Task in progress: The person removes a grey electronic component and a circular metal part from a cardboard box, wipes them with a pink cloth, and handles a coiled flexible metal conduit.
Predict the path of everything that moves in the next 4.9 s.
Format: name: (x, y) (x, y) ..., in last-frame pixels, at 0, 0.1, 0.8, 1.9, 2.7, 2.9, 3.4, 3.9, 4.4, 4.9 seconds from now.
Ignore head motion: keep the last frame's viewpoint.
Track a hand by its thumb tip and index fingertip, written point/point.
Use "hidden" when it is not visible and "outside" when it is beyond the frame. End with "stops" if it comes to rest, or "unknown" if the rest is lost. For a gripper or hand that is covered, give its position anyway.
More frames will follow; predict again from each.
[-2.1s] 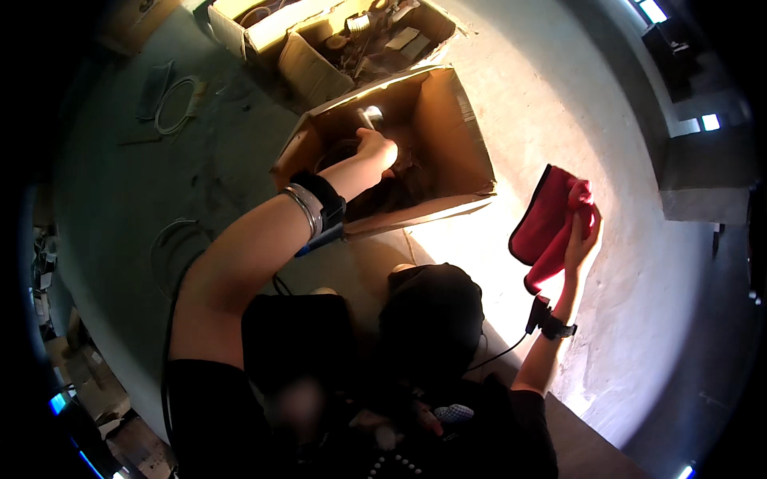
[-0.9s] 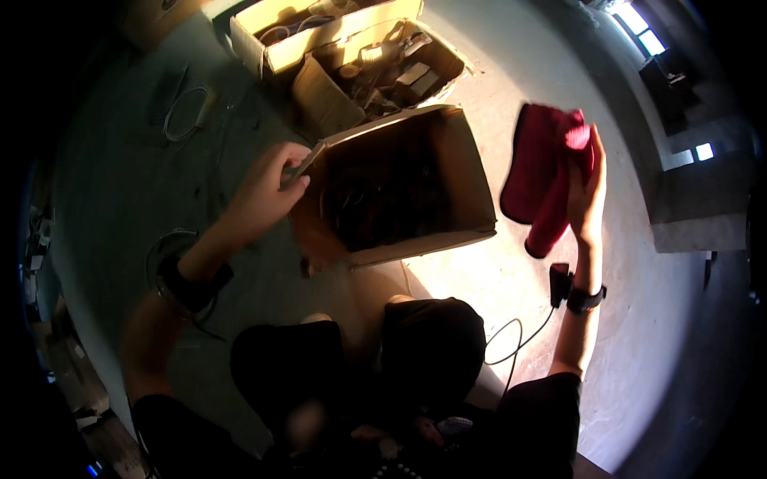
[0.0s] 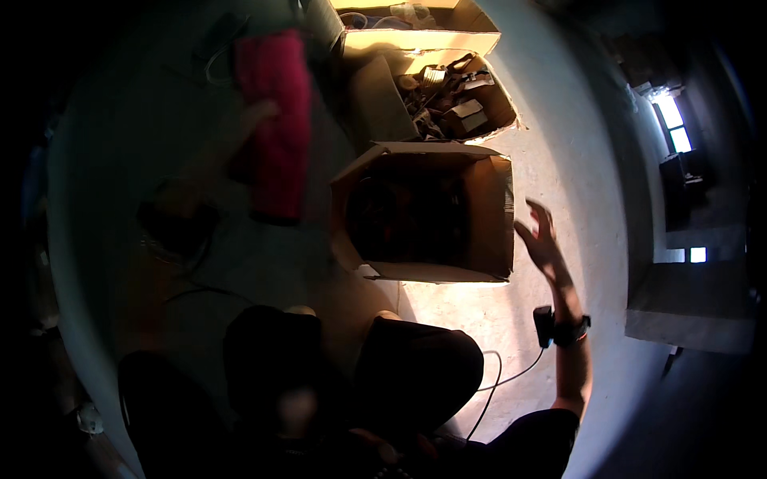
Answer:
pink cloth with black trim: (276, 122) (248, 148) (308, 234) (403, 247) (447, 244) (458, 255) (346, 265) (379, 292) (401, 291) (410, 300)
tall brown cardboard box: (422, 213) (422, 213) (430, 214) (505, 219) (520, 206) (527, 215) (506, 216) stops
coiled flexible metal conduit: (184, 215) (184, 215) (184, 215) (184, 215) (184, 215) (184, 215) (184, 215) (184, 215) (184, 215) (169, 235)
left hand: (275, 122)/(278, 110) (234, 130)/(223, 97) (343, 191)/(324, 200) (417, 217)/(410, 215) (461, 208)/(457, 209) (480, 214)/(470, 217) (347, 272)/(360, 251) (309, 279)/(315, 262) (182, 190)/(180, 202) (176, 186)/(184, 193)
right hand: (514, 224)/(529, 200) (511, 248)/(524, 234) (504, 264)/(488, 271) (571, 274)/(567, 270) (583, 249)/(575, 248) (592, 254)/(588, 251) (402, 315)/(403, 302) (381, 318)/(383, 297) (409, 302)/(415, 288) (414, 308)/(419, 295)

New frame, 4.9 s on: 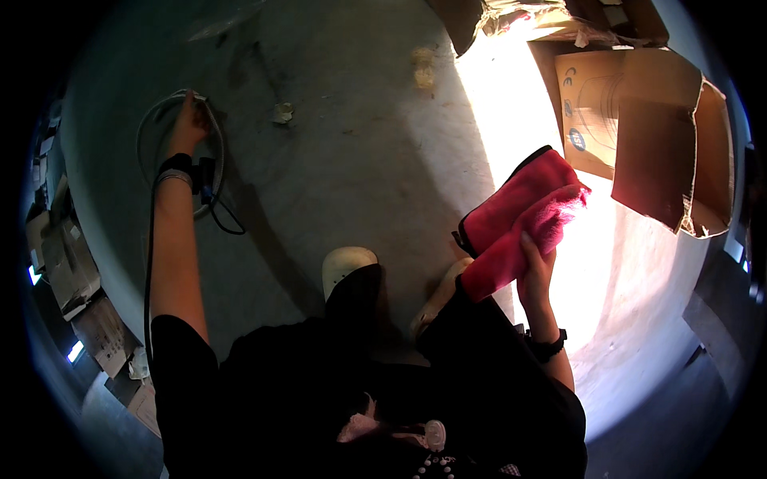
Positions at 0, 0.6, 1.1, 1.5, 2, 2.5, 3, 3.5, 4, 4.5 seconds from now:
pink cloth with black trim: (521, 222) (514, 211) (472, 198) stops
coiled flexible metal conduit: (180, 153) (179, 132) (345, 71) (424, 94) (475, 111) (460, 137) (456, 166) (446, 173) (458, 129) (436, 136)
left hand: (191, 93)/(204, 99) (254, 84)/(266, 76) (403, 196)/(407, 159) (425, 229)/(450, 196) (430, 215)/(448, 198) (424, 227)/(424, 219) (358, 206)/(353, 200) (312, 166)/(310, 162) (350, 125)/(338, 94) (347, 128)/(360, 137)
right hand: (526, 235)/(531, 215) (515, 229)/(519, 208) (500, 190)/(515, 167) (528, 166)/(510, 154) (547, 159)/(534, 173) (546, 155)/(531, 170) (550, 160)/(549, 179) (557, 169)/(558, 187) (573, 165)/(565, 180) (557, 167)/(548, 182)

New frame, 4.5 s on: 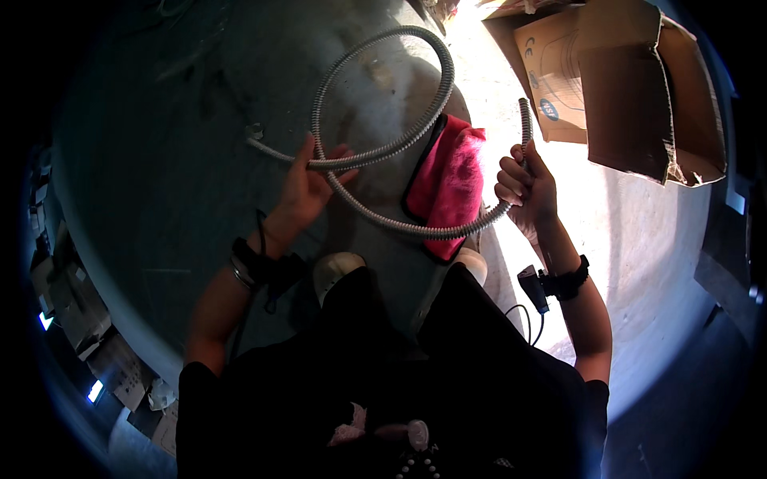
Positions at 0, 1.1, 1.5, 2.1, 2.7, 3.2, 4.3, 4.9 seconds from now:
coiled flexible metal conduit: (389, 129) (371, 118) (383, 129) (421, 178) (411, 138) (599, 59) (735, 132) (674, 92)
left hand: (312, 137)/(328, 143) (259, 114)/(280, 139) (276, 114)/(280, 146) (321, 132)/(321, 167) (290, 102)/(301, 138) (233, 158)/(298, 80) (312, 110)/(324, 107) (317, 112)/(326, 107)
right hand: (529, 141)/(521, 158) (532, 140)/(524, 166) (520, 148)/(512, 175) (489, 155)/(501, 186) (543, 153)/(484, 152) (708, 200)/(686, 144) unknown

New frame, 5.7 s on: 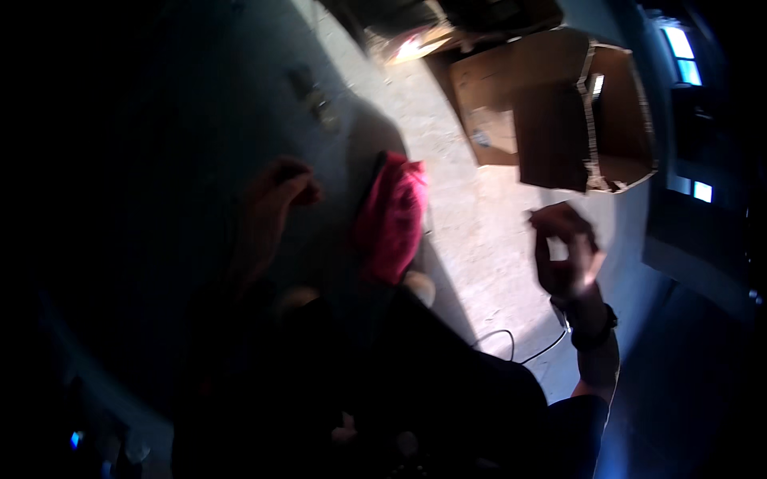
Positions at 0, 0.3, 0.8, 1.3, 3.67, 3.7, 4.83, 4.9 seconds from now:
pink cloth with black trim: (391, 216) (391, 216) (410, 212) (483, 143) (428, 181) (426, 183) (423, 201) (428, 206)
left hand: (298, 177)/(305, 172) (301, 178)/(304, 168) (342, 150)/(340, 134) (416, 20)/outside (384, 146)/(413, 151) (383, 148)/(409, 150) (398, 200)/(399, 166) (398, 195)/(399, 162)
right hand: (536, 225)/(532, 206) (415, 215)/(428, 213) (426, 215)/(418, 196) (482, 146)/(499, 127) (472, 201)/(456, 185) (470, 201)/(454, 185) (480, 224)/(494, 188) (504, 230)/(508, 171)

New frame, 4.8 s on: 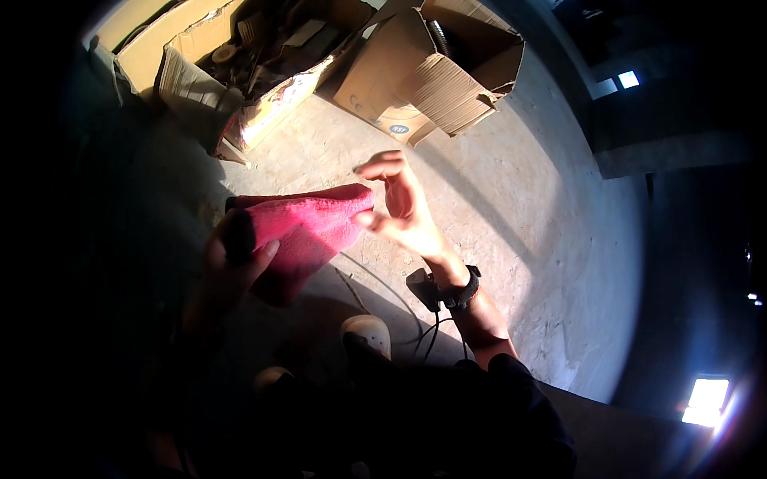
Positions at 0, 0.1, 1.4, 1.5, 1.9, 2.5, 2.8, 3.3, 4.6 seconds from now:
pink cloth with black trim: (295, 234) (300, 235) (409, 220) (405, 220) (398, 220) (347, 122) (375, 92) (368, 110) (402, 98)
torn cardboard box of parts: (261, 66) (261, 66) (264, 66) (263, 67) (255, 74) (253, 81) (251, 74) (219, 98) (218, 74)
left hand: (273, 243)/(263, 212) (267, 239)/(258, 208) (270, 103)/(260, 101) (266, 107)/(259, 106) (266, 119)/(248, 117) (254, 139)/(242, 140) (268, 131)/(264, 130) (235, 169)/(232, 151) (267, 193)/(258, 185)
right hand: (362, 226)/(358, 183) (385, 218)/(368, 159) (432, 248)/(431, 221) (425, 250)/(428, 218) (425, 239)/(419, 218) (364, 129)/(385, 116) (375, 104)/(387, 90) (247, 281)/(241, 257) (254, 252)/(245, 227)

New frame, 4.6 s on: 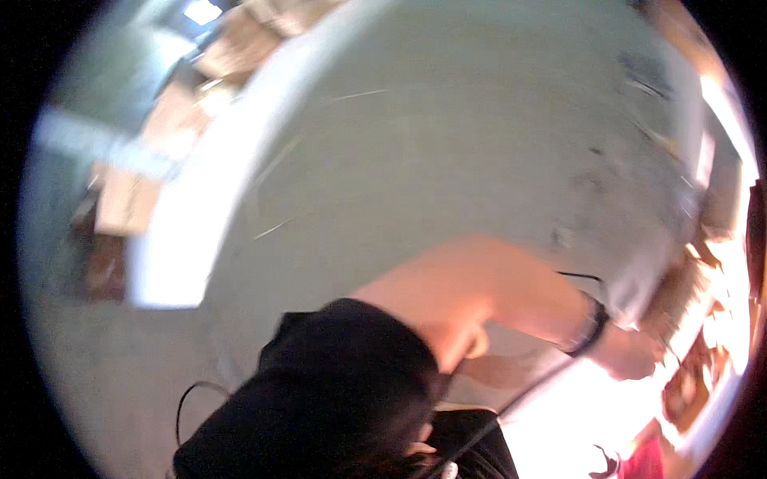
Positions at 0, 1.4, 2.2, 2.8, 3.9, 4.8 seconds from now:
pink cloth with black trim: (644, 461) outside (589, 469) (586, 466) (601, 405) (595, 395)
torn cardboard box of parts: (701, 335) (699, 361) (675, 382) (663, 379) (667, 391) (667, 391)
grey box-shaped electronic component: (688, 372) (688, 372) (688, 372) (688, 372) (688, 372) (651, 375)
left hand: (630, 375)/(635, 365) (658, 379)/(660, 376) (633, 366)/(634, 369) (613, 344)/(619, 350) (591, 396)/(608, 386) (587, 387)/(601, 378)
right hand: (588, 340)/(603, 332) outside outside outside (619, 444)/(636, 430) (644, 408)/(675, 392)

